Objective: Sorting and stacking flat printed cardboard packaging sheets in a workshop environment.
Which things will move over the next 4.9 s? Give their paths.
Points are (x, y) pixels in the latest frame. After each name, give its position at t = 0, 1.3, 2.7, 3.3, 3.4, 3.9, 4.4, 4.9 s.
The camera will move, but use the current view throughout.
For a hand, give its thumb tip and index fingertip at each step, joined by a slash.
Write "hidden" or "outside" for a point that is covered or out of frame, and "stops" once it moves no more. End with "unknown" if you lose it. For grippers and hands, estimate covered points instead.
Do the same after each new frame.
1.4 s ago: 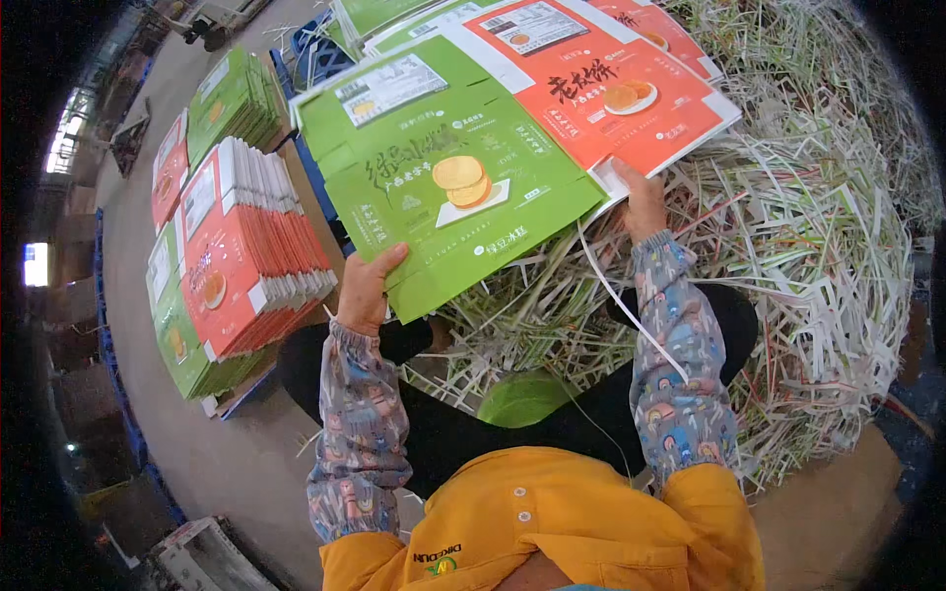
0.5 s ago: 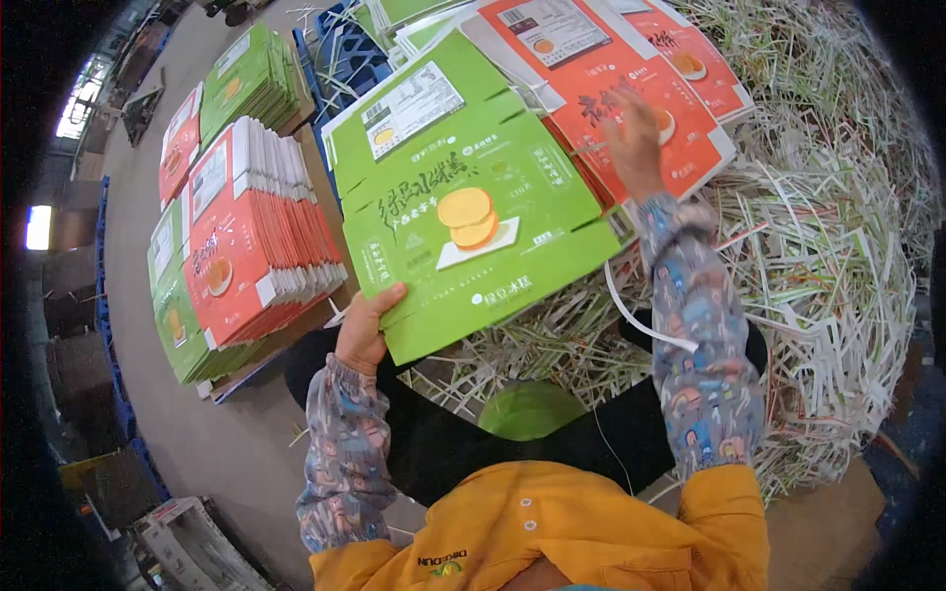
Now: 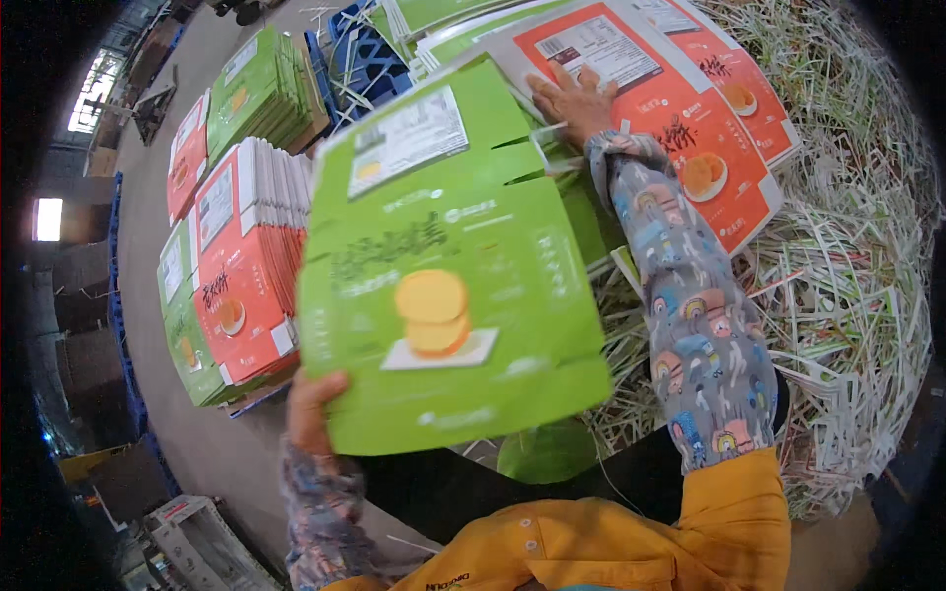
bunch of green carton blanks: (440, 259) (607, 283) (600, 273) (574, 280) (567, 288) (509, 349) (206, 502) (116, 400)
left hand: (346, 382)/(355, 343) (544, 352)/(542, 328) (439, 333)/(438, 313) (522, 319)/(516, 305) (525, 328)/(528, 312) (445, 394)/(434, 366) (301, 486)/(269, 456) (157, 407)/(151, 413)
right hand: (539, 98)/(534, 77) (735, 262)/(693, 260) (696, 314)/(695, 280) (633, 318)/(638, 294) (625, 323)/(630, 297) (651, 295)/(637, 279) (395, 326)/(391, 259) (305, 323)/(313, 324)

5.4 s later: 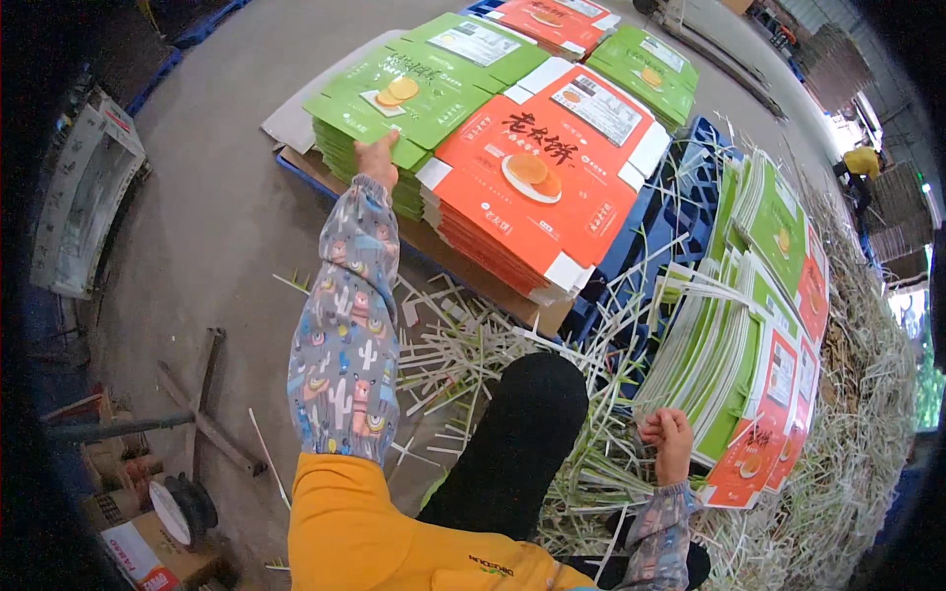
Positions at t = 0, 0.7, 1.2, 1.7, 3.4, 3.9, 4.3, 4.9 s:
bunch of green carton blanks: (426, 81) (439, 71) (689, 323) stops
bunch of orange-red carton blanks: (760, 421) (754, 413) (743, 414) (711, 454) (726, 427) (725, 472) (721, 476) (718, 480)
red-and-white trim strips: hidden hidden hidden (657, 530) (716, 539) (749, 540) hidden hidden
green-and-white trim strips: hidden hidden hidden (611, 498) (625, 482) (625, 499) (626, 512) (600, 542)
bunch of long white trim strips: (709, 287) (709, 287) (709, 287) (716, 305) (696, 287) (728, 317) (727, 330) (711, 341)
left hand: (395, 128)/(372, 123) (369, 109)/(348, 101) (700, 368)/(704, 350) (655, 470)/(660, 459) (687, 452)/(690, 437) (684, 482)/(689, 464) (679, 496)/(684, 481) (638, 503)/(627, 502)
right hand: (667, 412)/(661, 414) (704, 479)/(702, 477) (698, 479)/(699, 471) (680, 538)/(679, 532) (686, 555)/(674, 552) (742, 563)/(750, 565) (682, 549)/(678, 530) (695, 542)/(698, 533)

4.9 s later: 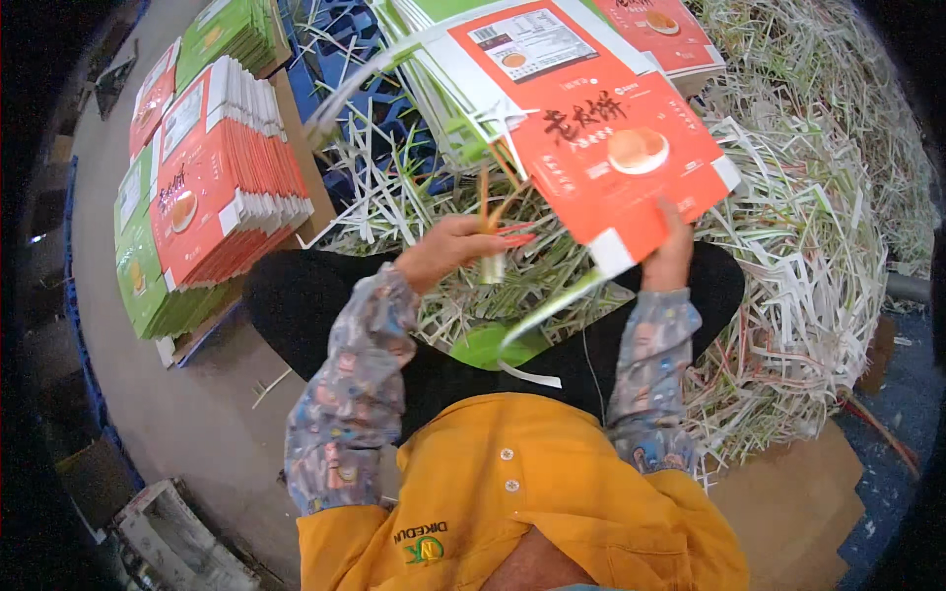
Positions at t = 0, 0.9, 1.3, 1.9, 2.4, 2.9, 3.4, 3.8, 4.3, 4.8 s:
bunch of orange-red carton blanks: (584, 118) (595, 129) (605, 121) (577, 101) (572, 126) (581, 156) (636, 167) (620, 163) (613, 167) (626, 158)
bunch of long white trim strips: (377, 66) (423, 54) (437, 46) (412, 28) (375, 60) (356, 88) (396, 114) (400, 101) (384, 122) (377, 132)
left hand: (501, 243)/(497, 253) (592, 189)/(592, 178) (591, 180)/(590, 168) (530, 150)/(534, 140) (563, 198)/(564, 180) (455, 142)/(420, 143) (419, 181)/(424, 171) (416, 150)/(404, 121) (507, 239)/(498, 249) (458, 114)/(415, 73)
right hand: (662, 198)/(660, 184) (660, 216)/(650, 201) (605, 272)/(590, 281) (849, 275)/(861, 280) (642, 213)/(625, 203) (642, 252)/(647, 229) (727, 260)/(718, 237) (714, 248)/(712, 225) (709, 251)/(704, 228) (723, 255)/(720, 231)

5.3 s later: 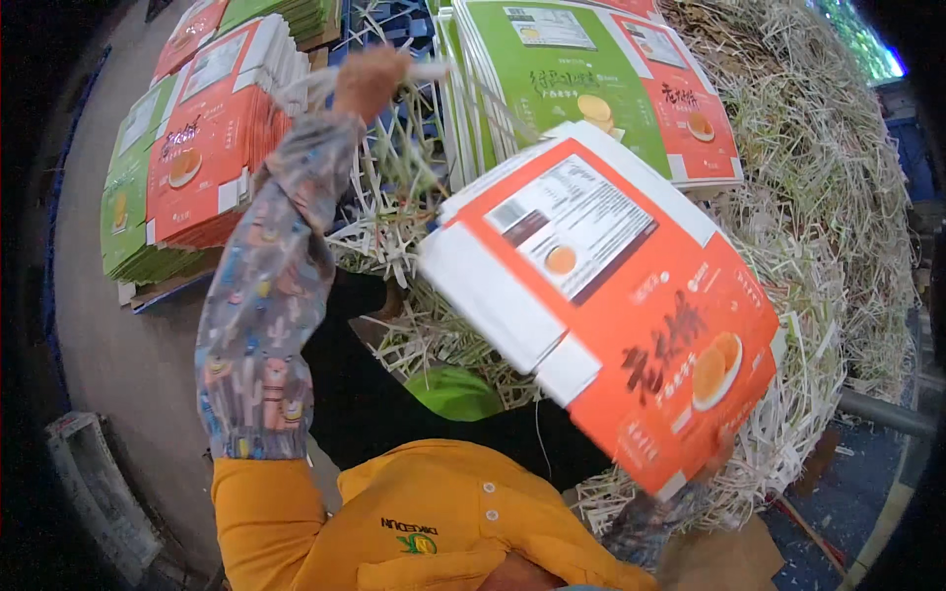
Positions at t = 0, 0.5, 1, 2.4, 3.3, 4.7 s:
bunch of orange-red carton blanks: (628, 310) (581, 225) (565, 237) (494, 266) (210, 247) (609, 97)
bunch of long white trim strips: (406, 74) (436, 82) (469, 72) (579, 119) (662, 115) hidden
left hand: (397, 66)/(401, 67) (463, 155)/(440, 123) (500, 259)/(506, 245) (392, 282)/(399, 248) (100, 364)/(99, 315) (529, 22)/(531, 1)
right hand: (721, 432)/(723, 397) (606, 336)/(609, 316) (689, 363)/(677, 343) (692, 247)/(697, 249) (801, 266)/(804, 267) (704, 99)/(724, 63)

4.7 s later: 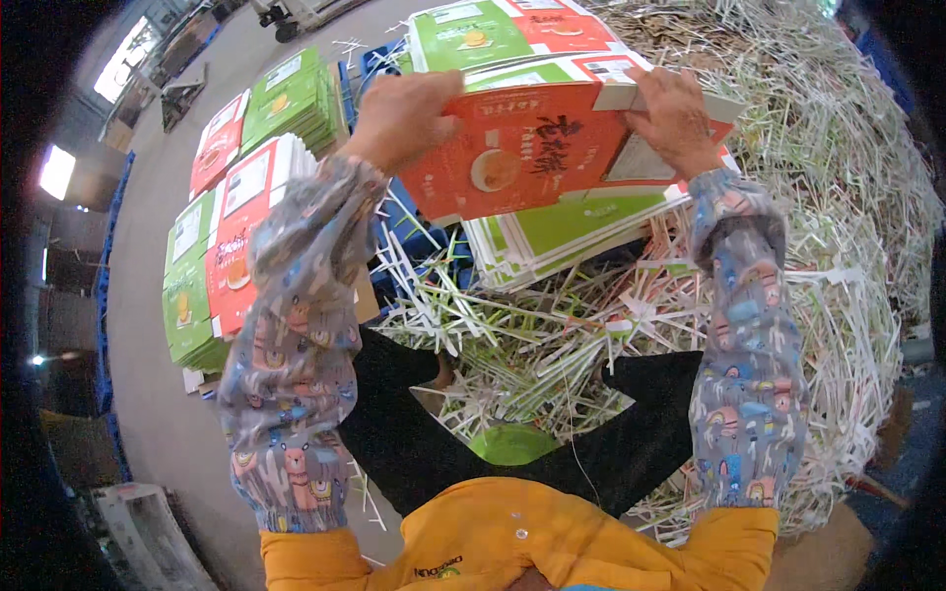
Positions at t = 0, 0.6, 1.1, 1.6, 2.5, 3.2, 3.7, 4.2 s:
bunch of orange-red carton blanks: (554, 148) (569, 150) (290, 140) (230, 228) (246, 239) stops
bunch of green-and-red printed sheets: (591, 148) (591, 148) (591, 148) (591, 148) (591, 148) (591, 148) (591, 148) (541, 147)
left hand: (452, 118)/(449, 100) (468, 184)/(467, 164) (259, 265)/(253, 252) (235, 287)/(238, 290) (239, 303)/(231, 308) (528, 256)/(532, 251) (527, 254)/(528, 246) (529, 262)/(536, 254)
right hand: (631, 114)/(632, 72) (616, 127)/(628, 95) (263, 33)/outside (474, 262)/(475, 241) (554, 296)/(555, 284) (574, 254)/(571, 255) (572, 251)/(568, 250) (574, 239)/(571, 244)

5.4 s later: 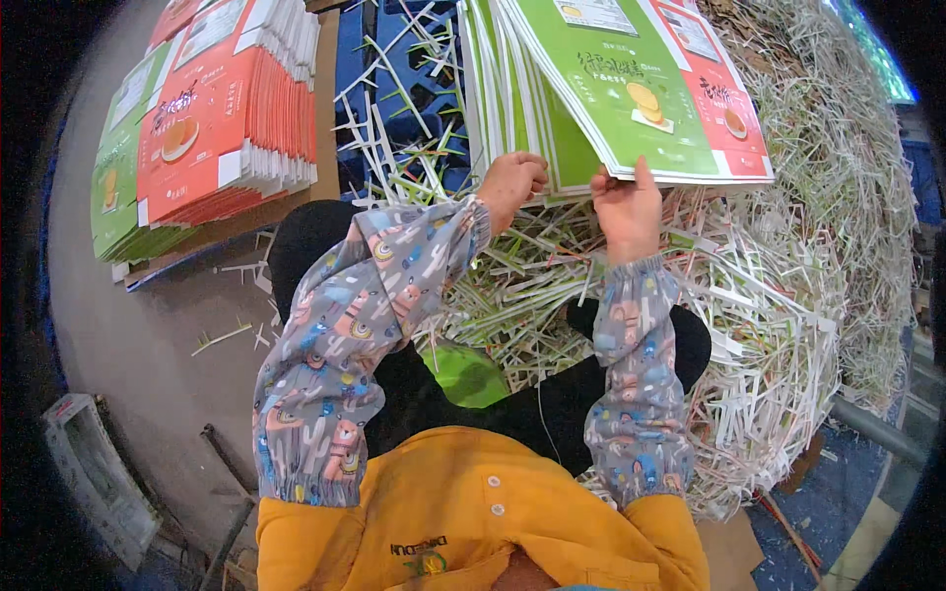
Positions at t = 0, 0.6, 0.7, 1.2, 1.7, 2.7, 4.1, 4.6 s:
bunch of green-and-red printed sheets: (650, 77) (655, 95) (650, 100) (647, 90) (646, 95) (615, 155) (600, 152) (598, 151)
left hand: (542, 170)/(546, 169) (518, 116)/(537, 141) (541, 123)/(556, 149) (552, 177)/(557, 181) (561, 189)/(564, 186) (420, 48)/(404, 51) (526, 242)/(526, 232) (535, 257)/(534, 247)
right hand: (643, 160)/(624, 151) (645, 187)/(639, 186) (635, 193)/(628, 187) (625, 175)/(614, 173) (608, 184)/(605, 182) (611, 306)/(605, 286) (535, 293)/(551, 275) (620, 272)/(605, 261)

